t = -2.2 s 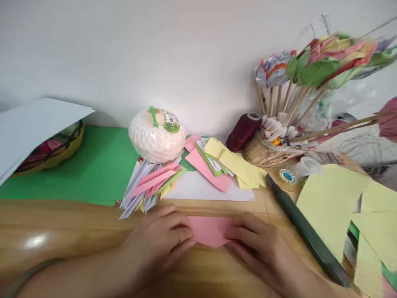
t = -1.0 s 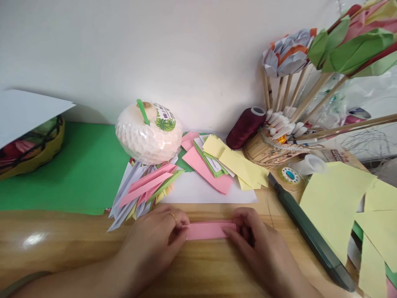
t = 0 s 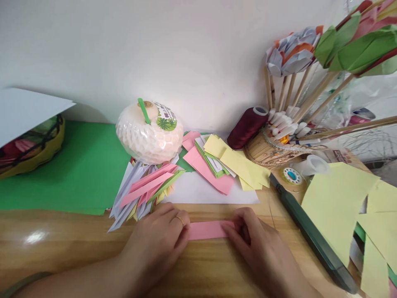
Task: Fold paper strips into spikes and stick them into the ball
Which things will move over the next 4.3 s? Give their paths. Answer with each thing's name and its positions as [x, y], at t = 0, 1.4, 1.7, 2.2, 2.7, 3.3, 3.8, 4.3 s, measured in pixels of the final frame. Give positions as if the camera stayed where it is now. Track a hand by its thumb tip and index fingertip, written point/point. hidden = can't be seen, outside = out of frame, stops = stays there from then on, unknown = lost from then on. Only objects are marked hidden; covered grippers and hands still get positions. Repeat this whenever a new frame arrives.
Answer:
pink paper strip: [210, 229] [212, 224] [213, 224] [207, 228] [216, 233] [211, 234] [219, 233] [238, 263]
left hand: [182, 219]/[183, 233] [193, 239]/[210, 225] [202, 247]/[219, 231] [170, 254]/[186, 239] [195, 260]/[212, 241] [170, 252]/[191, 240] [209, 246]/[212, 225] [225, 251]/[220, 249]
right hand: [226, 220]/[233, 228] [240, 254]/[223, 237] [240, 257]/[223, 236] [249, 248]/[233, 234] [246, 254]/[231, 238] [259, 241]/[241, 229] [232, 234]/[223, 223] [245, 276]/[231, 252]

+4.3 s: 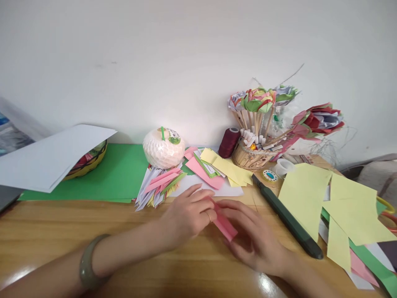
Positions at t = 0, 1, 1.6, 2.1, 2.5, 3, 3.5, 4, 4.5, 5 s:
pink paper strip: [223, 223] [216, 207] [214, 208] [214, 208] [214, 208] [213, 216] [218, 229] [221, 238] stops
left hand: [212, 211]/[212, 218] [205, 221]/[204, 222] [202, 239]/[205, 234] [201, 236]/[204, 237] [204, 232]/[211, 224] [199, 222]/[203, 214] [200, 221]/[207, 218] [199, 227]/[208, 220] [199, 225]/[207, 220] [200, 222]/[206, 220]
right hand: [229, 235]/[217, 214] [220, 226]/[213, 224] [218, 223]/[213, 229] [216, 220]/[215, 227] [215, 219]/[216, 227] [221, 233]/[209, 228] [219, 218]/[210, 217] [224, 212]/[219, 203] [218, 211]/[211, 210] [219, 213]/[210, 217]

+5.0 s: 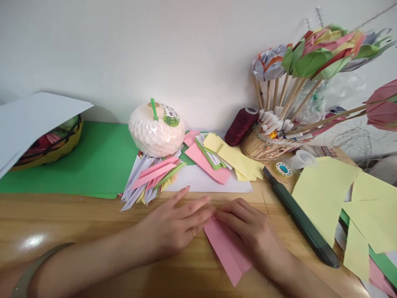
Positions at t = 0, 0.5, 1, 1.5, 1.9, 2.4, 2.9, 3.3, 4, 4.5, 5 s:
pink paper strip: [227, 248] [228, 248] [229, 247] [216, 215] [217, 218] [214, 215] [214, 214] [215, 215] [228, 231] [219, 260] [222, 245]
left hand: [201, 227]/[208, 221] [199, 228]/[209, 220] [197, 225]/[208, 221] [203, 242]/[210, 238] [202, 247]/[207, 243] [200, 256]/[196, 260] [203, 248]/[216, 239] [204, 245]/[209, 241] [202, 229]/[208, 222] [202, 236]/[212, 229] [202, 234]/[213, 228]
right hand: [226, 218]/[213, 219] [226, 220]/[213, 216] [251, 250]/[244, 261] [228, 239]/[221, 245] [225, 241]/[220, 246] [220, 229]/[224, 238] [220, 229]/[225, 236] [228, 226]/[225, 233] [238, 219]/[226, 199] [226, 223]/[234, 243] [225, 217]/[220, 218]

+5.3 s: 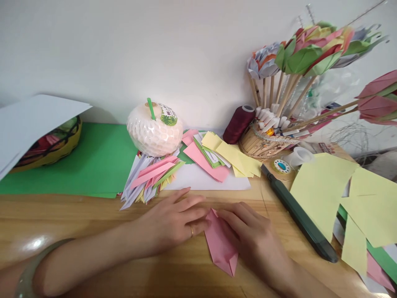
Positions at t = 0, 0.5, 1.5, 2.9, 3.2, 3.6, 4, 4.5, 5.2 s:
pink paper strip: [221, 242] [219, 243] [221, 241] [209, 212] [208, 211] [207, 208] stops
left hand: [200, 226]/[211, 222] [199, 226]/[211, 220] [199, 225]/[208, 219] [196, 214]/[195, 220] [197, 215]/[194, 222] [198, 211]/[194, 218] [193, 208]/[194, 218] [191, 206]/[191, 217] [191, 206]/[191, 214]
right hand: [225, 219]/[215, 219] [227, 227]/[217, 221] [244, 221]/[233, 229] [227, 222]/[221, 221] [226, 216]/[221, 221] [227, 217]/[221, 219] [223, 210]/[223, 219] [223, 207]/[226, 218] [222, 207]/[223, 214]

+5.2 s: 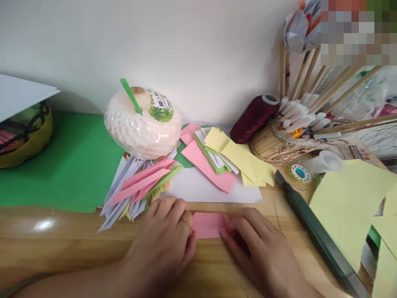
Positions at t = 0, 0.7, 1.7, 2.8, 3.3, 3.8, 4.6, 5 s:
pink paper strip: [208, 225] [210, 227] [210, 230] [209, 239] [211, 235] [211, 231] [211, 226] [210, 227]
left hand: [188, 223]/[188, 233] [198, 240]/[205, 237] [190, 247]/[193, 239] [198, 245]/[199, 245] [196, 239]/[195, 236] [194, 232]/[193, 237] [193, 220]/[192, 227] [193, 221]/[192, 232]
right hand: [227, 228]/[227, 234] [248, 252]/[224, 241] [255, 256]/[229, 251] [238, 263]/[219, 241] [232, 252]/[222, 231] [234, 244]/[227, 244] [233, 233]/[229, 241] [232, 232]/[230, 240]

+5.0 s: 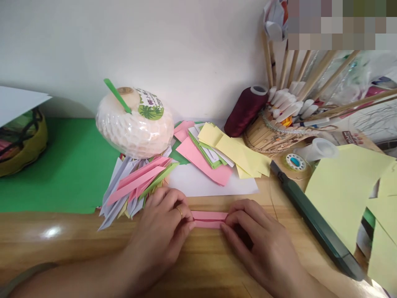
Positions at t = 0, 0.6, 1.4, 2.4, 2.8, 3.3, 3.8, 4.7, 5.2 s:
pink paper strip: [208, 219] [207, 220] [208, 219] [208, 219] [211, 219] [204, 222] [206, 228] [206, 226] [208, 241]
left hand: [190, 214]/[191, 225] [186, 215]/[186, 224] [190, 236]/[205, 221] [183, 239]/[201, 226] [184, 238]/[201, 226] [182, 240]/[196, 227] [197, 240]/[194, 240] [192, 223]/[191, 225] [206, 238]/[205, 241]
right hand: [229, 222]/[228, 231] [228, 219]/[223, 220] [229, 267]/[205, 242] [231, 254]/[217, 231] [233, 256]/[220, 237] [234, 249]/[213, 228] [233, 253]/[213, 235] [219, 221]/[222, 227] [216, 245]/[209, 247]

